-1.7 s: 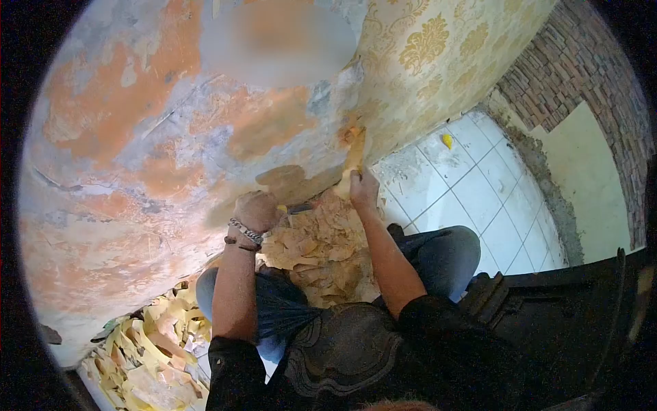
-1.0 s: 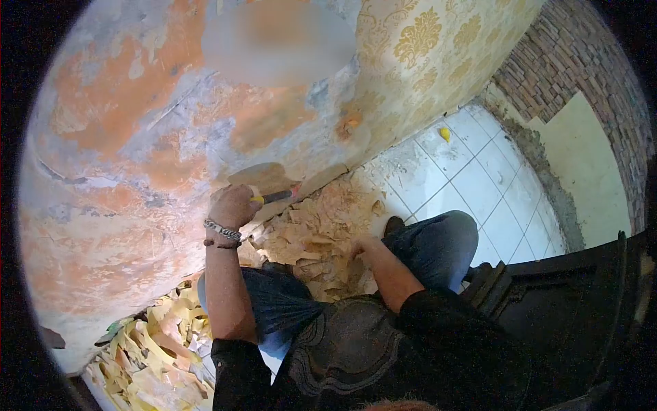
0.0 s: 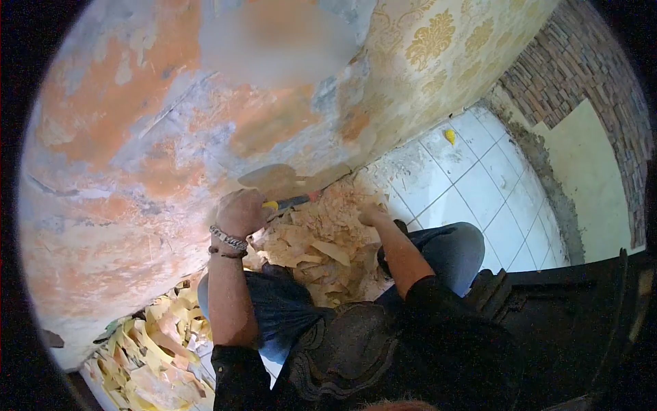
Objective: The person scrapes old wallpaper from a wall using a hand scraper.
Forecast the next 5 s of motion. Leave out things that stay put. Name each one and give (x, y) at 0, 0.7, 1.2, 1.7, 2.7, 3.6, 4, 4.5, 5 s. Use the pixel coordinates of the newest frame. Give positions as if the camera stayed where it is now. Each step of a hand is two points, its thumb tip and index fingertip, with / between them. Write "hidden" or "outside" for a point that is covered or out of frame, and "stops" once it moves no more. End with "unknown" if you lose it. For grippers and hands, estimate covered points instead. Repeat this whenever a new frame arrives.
red, black and yellow hand scraper: (289, 202) (302, 192) (334, 157) (324, 151) (330, 149) (308, 165) stops
left hand: (272, 209)/(261, 205) (273, 205)/(267, 199) (292, 185)/(287, 175) (272, 195)/(267, 183) (282, 170)/(281, 155) (262, 163)/(248, 131) (263, 162)/(248, 130) (262, 161)/(248, 132) (258, 163)/(250, 137)
right hand: (361, 215)/(355, 209) (354, 146)/(360, 128) (377, 139)/(364, 139) (353, 135)/(345, 131) (322, 152)/(327, 128) (302, 170)/(309, 138) stops

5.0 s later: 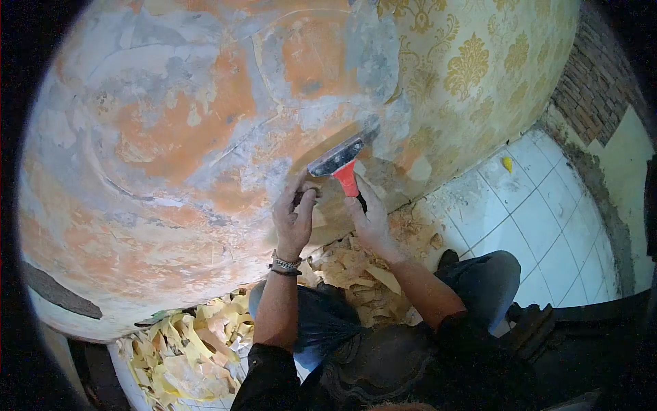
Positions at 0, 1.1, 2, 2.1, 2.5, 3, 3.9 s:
red, black and yellow hand scraper: (355, 195) (400, 163) (415, 130) (419, 138) (408, 144) (416, 140) (433, 120)
torn wallpaper piece: hidden (389, 97) (386, 89) (387, 90) (388, 91) (390, 92) (397, 83)
left hand: (310, 192)/(304, 170) (366, 186)/(355, 168) (409, 90)/(397, 100) (408, 91)/(395, 101) (408, 93)/(395, 104) (418, 92)/(411, 89) (422, 84)/(411, 87)
right hand: (348, 198)/(355, 171) (396, 163)/(399, 148) (411, 129)/(414, 126) (414, 135)/(415, 133) (406, 140)/(405, 140) (415, 138)/(416, 138) (425, 114)/(430, 107)

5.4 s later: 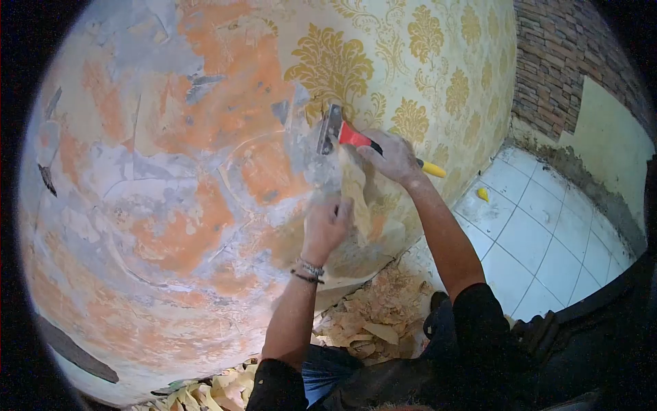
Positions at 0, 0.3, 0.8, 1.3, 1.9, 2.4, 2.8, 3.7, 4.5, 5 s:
red, black and yellow hand scraper: (374, 147) (377, 146) (377, 132) (360, 116) (371, 141) (356, 110) (336, 110) (330, 130) (327, 139) (321, 134)
left hand: (350, 206)/(342, 212) (352, 252)/(348, 234) (313, 122)/(305, 100) (286, 136)/(277, 109) (255, 147)/(207, 119) (279, 219)/(270, 191) (312, 286)/(315, 275) (308, 287)/(308, 273) (308, 288)/(308, 277) (312, 290)/(314, 277)
right hand: (361, 150)/(366, 133) (362, 152)/(368, 135) (362, 133)/(368, 117) (343, 119)/(349, 102) (349, 155)/(351, 133) (340, 110)/(354, 104) (325, 112)/(340, 112) (307, 113)/(327, 112) (302, 116)/(322, 114) (296, 111)/(316, 110)

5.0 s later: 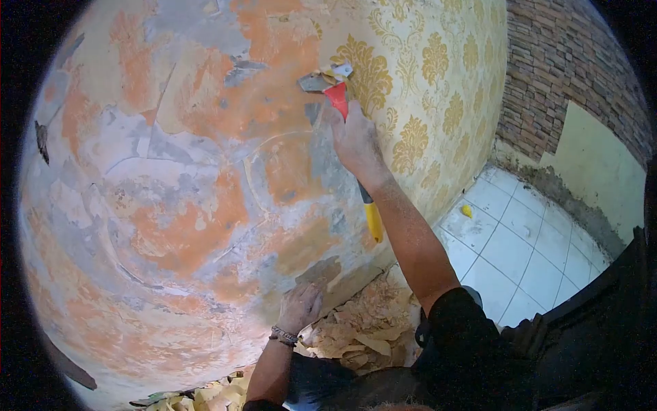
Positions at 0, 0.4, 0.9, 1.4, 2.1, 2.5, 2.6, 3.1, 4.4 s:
red, black and yellow hand scraper: (349, 139) (349, 137) (344, 148) (345, 148) (345, 128) (347, 118) (350, 119) (350, 110) (338, 107)
left hand: (319, 296)/(323, 283) (319, 297)/(322, 285) (354, 259)/(340, 238) (344, 225)/(335, 214) (329, 65)/(326, 61) (323, 61)/(318, 57) (324, 61)/(319, 57) (323, 60)/(319, 56) (317, 58)/(314, 54)
right hand: (331, 113)/(344, 116) (331, 105)/(344, 104) (326, 100)/(336, 97) (346, 187)/(357, 151) (351, 166)/(355, 133) (348, 148)/(358, 111) (350, 150)/(360, 112) (352, 142)/(361, 102) (343, 137)/(348, 94)

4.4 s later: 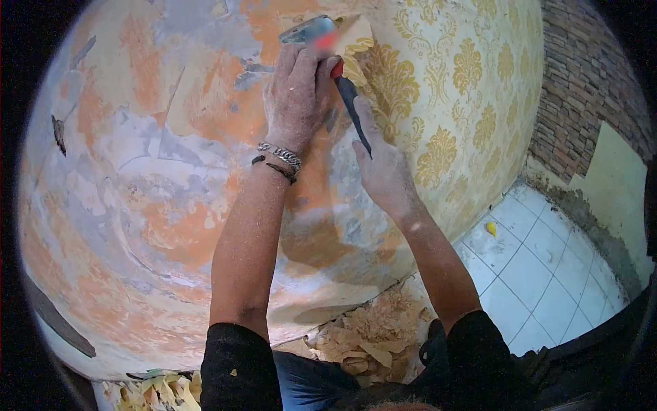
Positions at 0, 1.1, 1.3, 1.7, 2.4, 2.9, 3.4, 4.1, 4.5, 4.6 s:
red, black and yellow hand scraper: (355, 115) (345, 131) (361, 128) (368, 101) (360, 115) (356, 117) (354, 116) (358, 113) (355, 111) (353, 106)
curled yellow wallpaper piece: (354, 46) (354, 46) (354, 46) (339, 38) hidden hidden hidden hidden hidden hidden
left hand: (331, 63)/(327, 58) (327, 62)/(321, 57) (322, 60)/(317, 54) (316, 60)/(312, 54) (333, 262)/(335, 255) (323, 304)/(326, 298) (324, 307)/(324, 300) (324, 310)/(324, 305) stops
right hand: (359, 148)/(367, 102) (349, 161)/(357, 118) (363, 165)/(376, 119) (369, 137)/(382, 92) (363, 149)/(375, 100) (356, 149)/(368, 100) (351, 139)/(367, 87) (358, 144)/(372, 93) (353, 139)/(370, 87) (351, 139)/(367, 88)

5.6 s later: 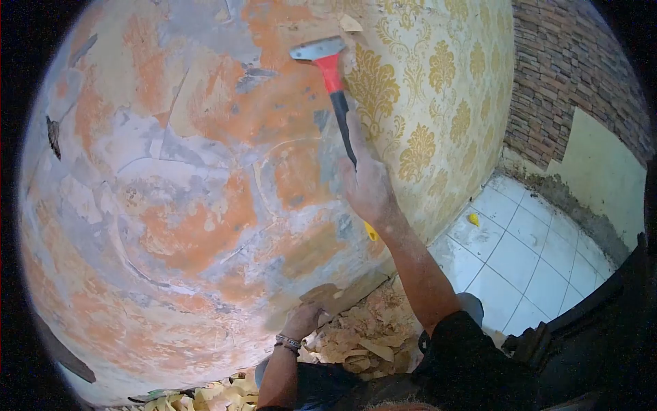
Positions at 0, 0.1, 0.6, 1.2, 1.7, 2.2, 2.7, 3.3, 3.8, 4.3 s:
red, black and yellow hand scraper: (346, 128) (347, 115) (356, 101) (356, 113) (327, 111) (312, 106) (320, 108) (278, 97) (277, 80) (295, 79)
left hand: (323, 312)/(323, 311) (322, 312)/(322, 311) (329, 313)/(327, 308) (330, 316)/(327, 312) (328, 315)/(325, 313) (318, 304)/(313, 301) (323, 308)/(326, 301) (271, 176)/(259, 130) (256, 151)/(260, 102) (282, 156)/(275, 112)
right hand: (344, 152)/(355, 107) (344, 140)/(358, 95) (354, 120)/(370, 78) (358, 136)/(370, 96) (320, 117)/(339, 73) (305, 119)/(330, 71) (313, 122)/(334, 72) (286, 134)/(316, 85) (377, 169)/(378, 127) (425, 140)/(423, 107)

